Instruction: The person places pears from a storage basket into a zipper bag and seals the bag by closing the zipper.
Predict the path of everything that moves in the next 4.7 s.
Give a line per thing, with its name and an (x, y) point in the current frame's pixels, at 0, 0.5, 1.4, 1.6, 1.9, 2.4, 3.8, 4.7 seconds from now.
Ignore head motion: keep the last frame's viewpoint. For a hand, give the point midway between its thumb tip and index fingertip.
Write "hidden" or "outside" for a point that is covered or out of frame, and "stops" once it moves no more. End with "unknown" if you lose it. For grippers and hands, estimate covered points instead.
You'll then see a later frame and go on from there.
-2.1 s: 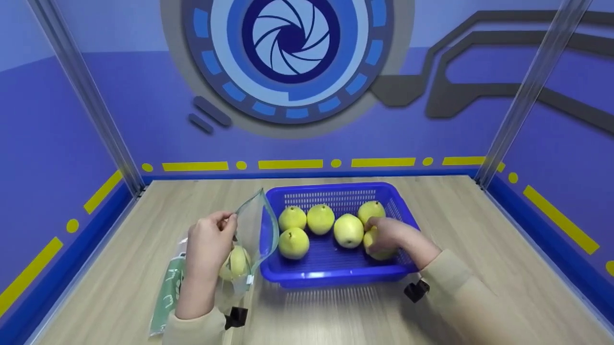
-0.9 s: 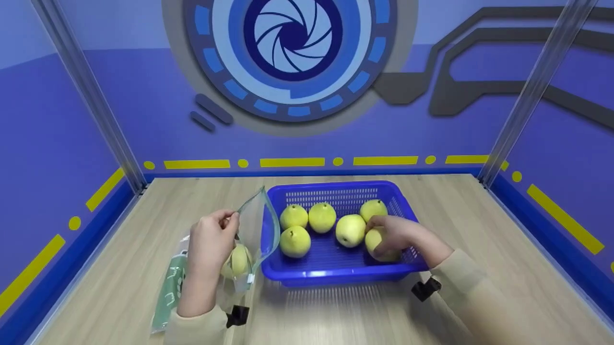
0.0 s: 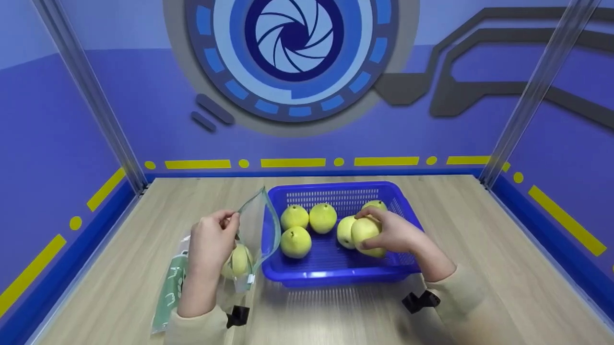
yellow pear: (368, 237) (351, 232) (308, 217) (296, 217) (279, 218) (262, 226) (237, 255) (237, 255)
right hand: (361, 236) (344, 228) (303, 213) (292, 212) (277, 212) (262, 218) (249, 232) (260, 224)

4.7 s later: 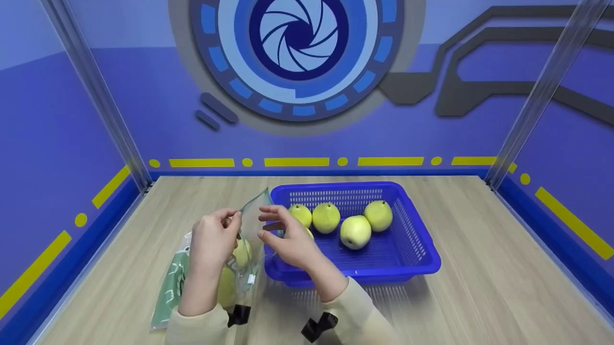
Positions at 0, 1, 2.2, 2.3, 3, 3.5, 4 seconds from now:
right hand: (262, 223) (295, 204) (344, 195) (348, 195) (367, 204) (373, 215) (370, 222)

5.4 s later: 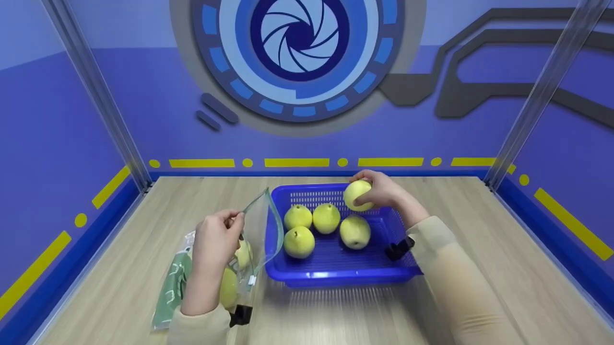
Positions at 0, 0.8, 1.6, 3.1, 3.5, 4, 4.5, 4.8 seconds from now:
yellow pear: (360, 196) (336, 184) (302, 205) (260, 237) (248, 261) stops
right hand: (355, 197) (333, 182) (299, 203) (255, 237) (258, 235) (262, 230) (268, 226) (272, 223)

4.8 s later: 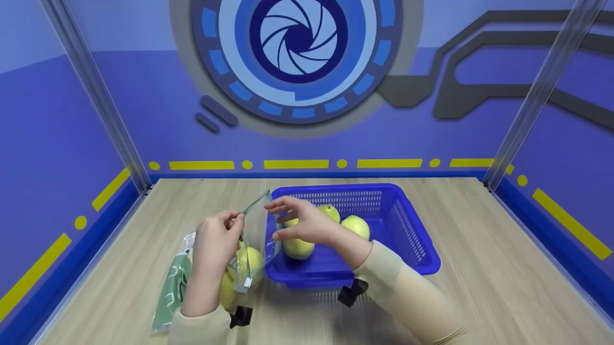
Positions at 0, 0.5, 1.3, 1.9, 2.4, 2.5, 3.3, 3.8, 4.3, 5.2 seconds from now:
yellow pear: (355, 229) (355, 229) (355, 229) (355, 229) (355, 229) (355, 229) (353, 235) (355, 229) (354, 221) (345, 207)
right hand: (272, 225) (284, 217) (314, 207) (337, 206) (348, 218) (349, 220) (348, 225) (349, 224) (347, 212) (341, 203)

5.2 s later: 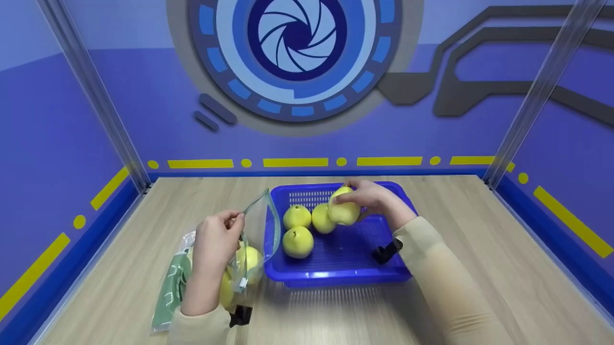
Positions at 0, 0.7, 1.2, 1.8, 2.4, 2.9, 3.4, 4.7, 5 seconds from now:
yellow pear: (344, 206) (333, 199) (323, 200) (300, 208) (271, 220) (257, 225) (246, 231) stops
right hand: (340, 201) (332, 192) (322, 192) (300, 200) (272, 210) (259, 215) (259, 212) (267, 212) (271, 211)

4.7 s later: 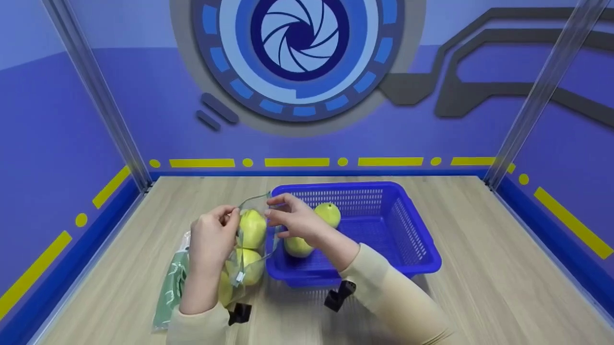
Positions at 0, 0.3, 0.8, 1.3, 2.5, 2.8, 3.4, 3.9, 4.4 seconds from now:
right hand: (269, 211) (273, 210) (278, 210) (294, 207) (320, 203) (320, 213) (323, 226) (323, 224) (322, 220)

